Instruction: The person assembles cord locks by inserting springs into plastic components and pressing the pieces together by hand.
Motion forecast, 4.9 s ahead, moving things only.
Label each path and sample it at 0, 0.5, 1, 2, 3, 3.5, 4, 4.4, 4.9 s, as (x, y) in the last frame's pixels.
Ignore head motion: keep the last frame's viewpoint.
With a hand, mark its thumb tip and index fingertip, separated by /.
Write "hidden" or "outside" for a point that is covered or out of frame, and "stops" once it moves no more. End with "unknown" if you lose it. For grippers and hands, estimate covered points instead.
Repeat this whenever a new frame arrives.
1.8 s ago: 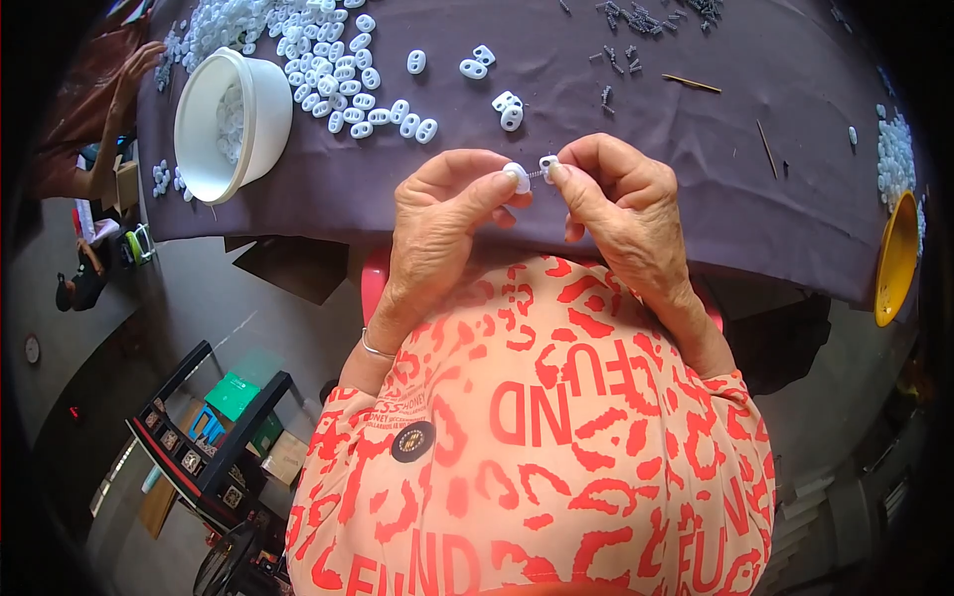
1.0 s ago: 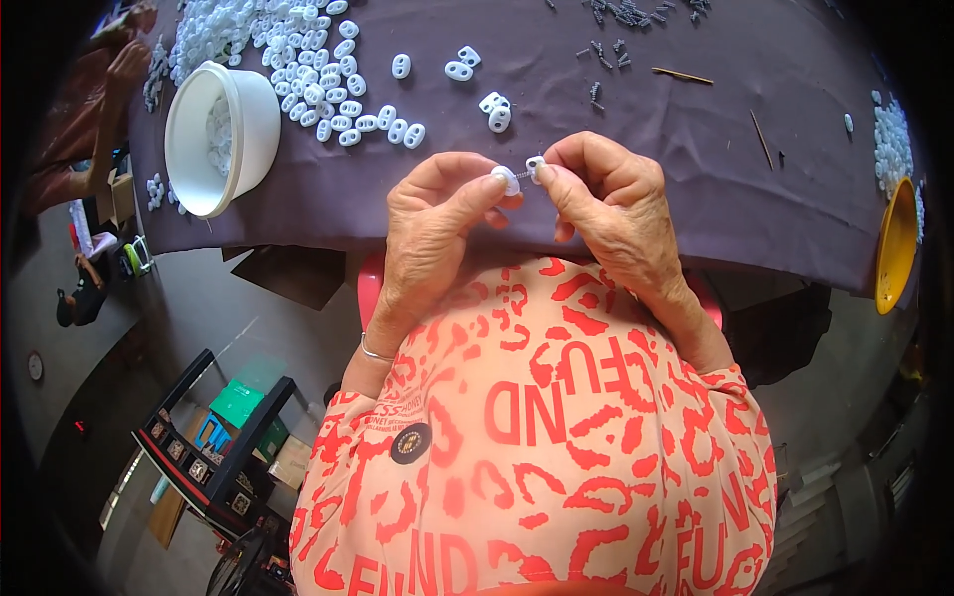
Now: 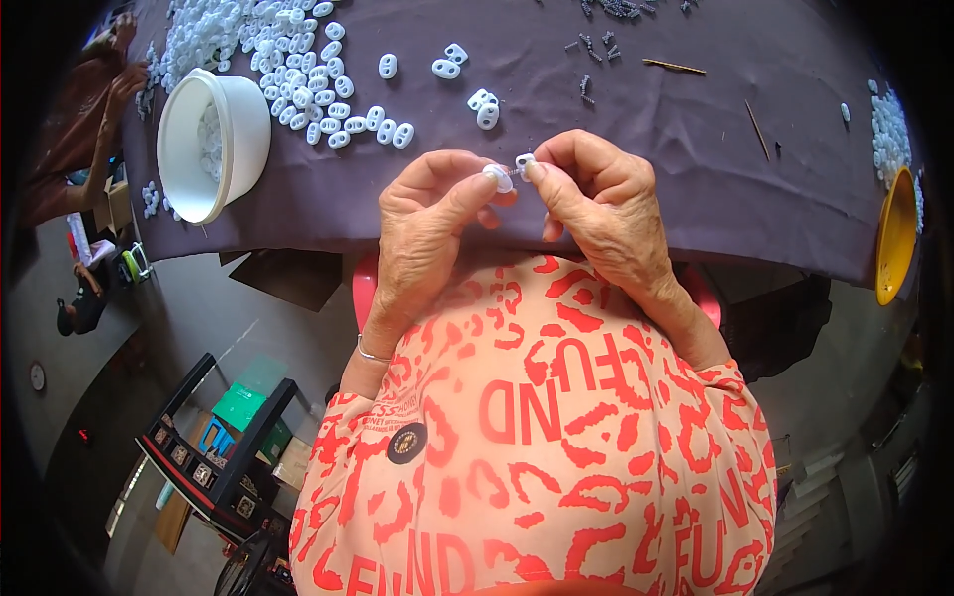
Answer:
white two-hole cord lock plunger: (526, 165) (518, 171) (512, 177) (515, 182) (515, 174) (512, 168) (509, 157) (520, 168) hidden
left hand: (487, 177)/(488, 166) (491, 180)/(493, 167) (490, 181)/(491, 174) (496, 186)/(495, 182) (498, 180)/(496, 176) (494, 172)/(493, 168) (485, 159)/(488, 159) (498, 171)/(510, 167) (501, 179)/(512, 175)
right hand: (533, 167)/(531, 171) (527, 171)/(531, 173) (522, 174)/(526, 181) (524, 178)/(527, 185) (521, 170)/(520, 182) (520, 166)/(517, 172) (518, 184)/(520, 144) (521, 186)/(525, 161) (523, 193)/(526, 173)

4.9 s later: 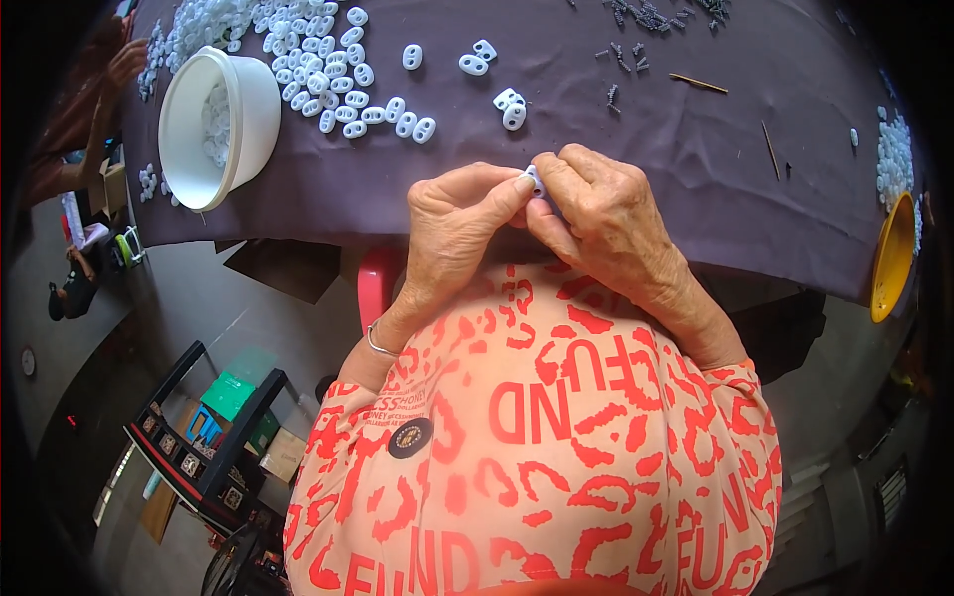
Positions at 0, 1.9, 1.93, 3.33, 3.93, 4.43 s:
white two-hole cord lock plunger: (484, 51) (484, 51) (484, 51) (566, 178) (651, 132) (650, 135)
left hand: (521, 181)/(532, 177) (309, 106)/(289, 100) (375, 97)/(354, 85) (552, 178)/(555, 172) (503, 90)/(494, 78) (576, 94)/(572, 81)
right hand: (542, 196)/(546, 176) (577, 154)/(572, 129) (577, 156)/(572, 133) (572, 185)/(569, 182) (658, 133)/(651, 130) (658, 138)/(650, 135)

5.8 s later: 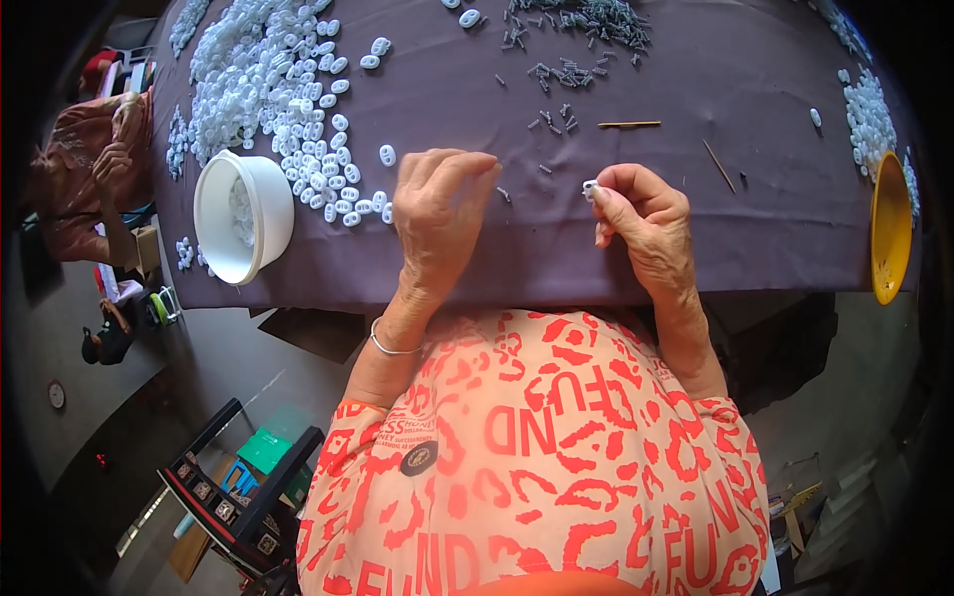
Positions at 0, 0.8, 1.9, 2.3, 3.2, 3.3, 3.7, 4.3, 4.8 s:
small metal spring tangle: (504, 194) (498, 189) (474, 217) (474, 218) (474, 203) (476, 201) (482, 196) (479, 192) (465, 179)
left hand: (488, 175)/(484, 165) (496, 198)/(487, 190) (485, 187)/(503, 208) (479, 189)/(505, 214) (481, 189)/(502, 212) (484, 189)/(506, 212) (493, 194)/(485, 187) (491, 191)/(493, 211) (469, 174)/(493, 202)
right hand: (596, 191)/(591, 188) (588, 177)/(589, 169) (517, 192)/(516, 189) (518, 191)/(514, 192) (512, 186)/(512, 184) (515, 184)/(513, 184) (517, 180)/(514, 186) (516, 185)/(512, 187) (521, 178)/(519, 168)

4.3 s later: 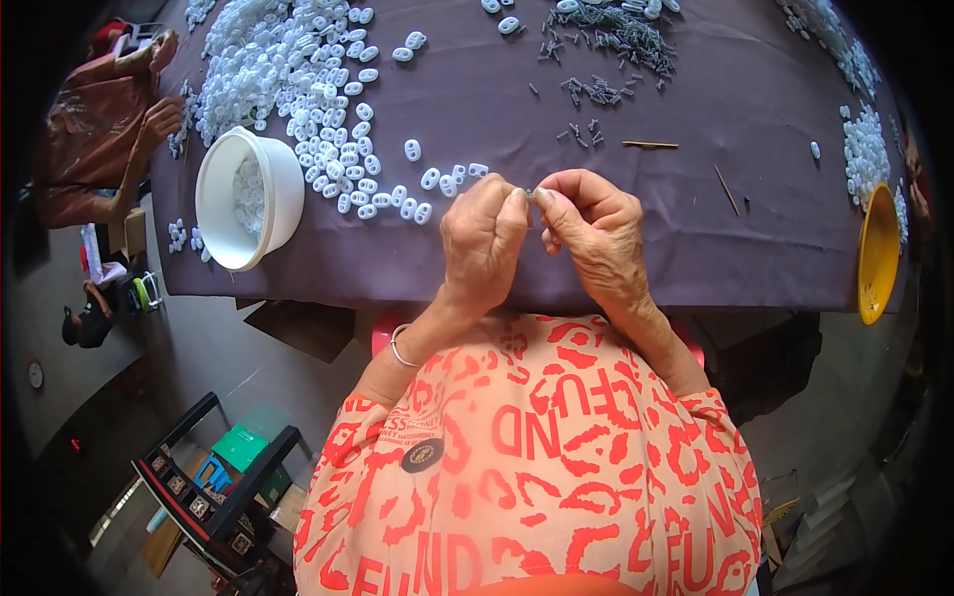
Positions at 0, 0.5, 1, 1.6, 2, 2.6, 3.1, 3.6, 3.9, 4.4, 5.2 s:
left hand: (517, 196)/(516, 216) (499, 177)/(517, 207) (525, 195)/(522, 203) (515, 182)/(521, 197) (526, 191)/(516, 188) (532, 191)/(520, 188) (531, 195)/(527, 189) (524, 184)/(532, 194) (534, 200)/(524, 195) (499, 189)/(488, 182) (511, 224)/(523, 236)
right hand: (542, 193)/(536, 195) (546, 187)/(545, 177) (540, 191)/(536, 187) (540, 196)/(539, 191) (541, 195)/(540, 191) (547, 195)/(547, 193) (549, 195)/(549, 195) (557, 190)/(557, 186) (555, 189)/(557, 189) (569, 183)/(563, 173) (538, 232)/(533, 226)

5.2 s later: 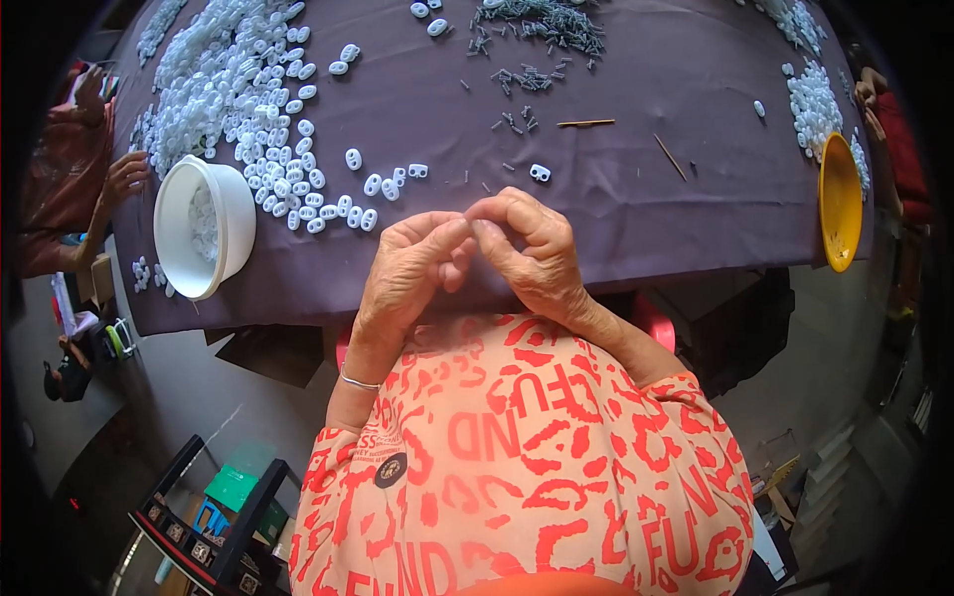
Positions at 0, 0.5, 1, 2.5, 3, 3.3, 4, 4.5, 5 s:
white two-hole cord lock plunger: (540, 173) (540, 173) (531, 180) (469, 215) (470, 210) (469, 207) (479, 197) (482, 203) (502, 195)
small metal spring tangle: hidden hidden hidden hidden hidden hidden (473, 206) (482, 203) (492, 201)
left hand: (454, 221)/(469, 232) (442, 223)/(445, 220) (446, 217)/(452, 214) (461, 231)/(458, 219) (460, 228)/(458, 217) (462, 225)/(459, 216) (458, 209)/(465, 201) (474, 214)/(477, 212) (397, 200)/(382, 187)
right hand: (481, 225)/(475, 220) (554, 170)/(558, 156) (540, 179)/(546, 173) (487, 219)/(481, 207) (484, 212)/(478, 208) (482, 209)/(476, 208) (488, 200)/(486, 198) (493, 207)/(491, 209) (511, 198)/(507, 197)

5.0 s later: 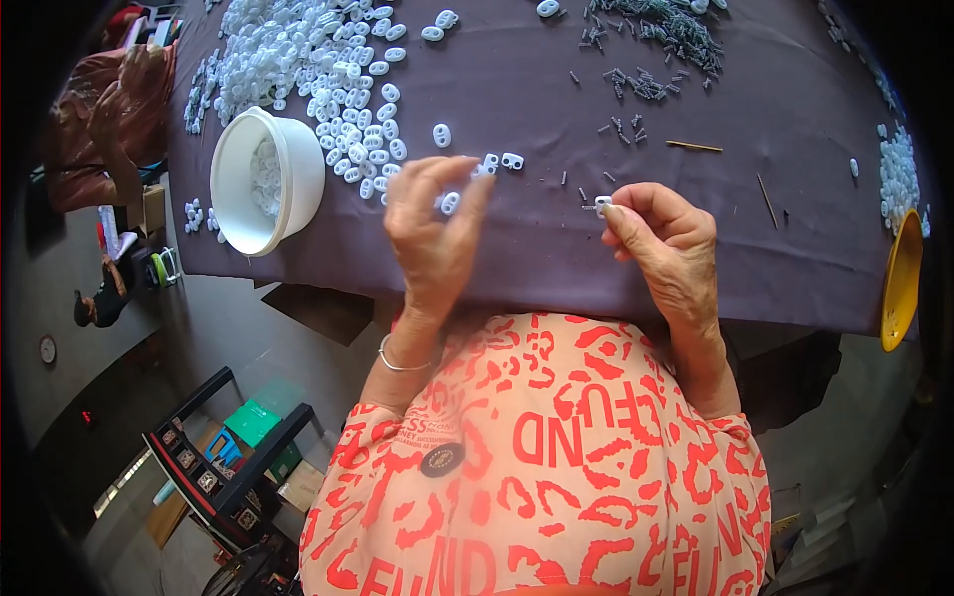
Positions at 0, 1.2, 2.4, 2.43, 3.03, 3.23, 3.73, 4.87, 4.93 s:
white two-hole cord lock plunger: (602, 206) (591, 223) (571, 234) (571, 234) (566, 233) (566, 234) (566, 234) (566, 225) (566, 225)
white oval cord lock housing: (479, 174) (549, 221) (561, 238) stops
small metal spring tangle: (587, 207) (575, 226) hidden hidden hidden hidden hidden hidden hidden
left hand: (485, 184)/(472, 168) (536, 217)/(545, 201) (546, 235)/(555, 227) (547, 235)/(556, 227) (548, 237)/(553, 227) (548, 237)/(555, 230) (551, 237)/(556, 228) (537, 226)/(553, 227) (539, 226)/(554, 227)
right hand: (608, 209)/(603, 205) (599, 225)/(594, 223) (584, 233)/(581, 232) (583, 234)/(580, 232) (578, 230)/(573, 234) (577, 233)/(572, 237) (574, 232)/(570, 236) (568, 248)/(576, 215) (570, 248)/(576, 216)

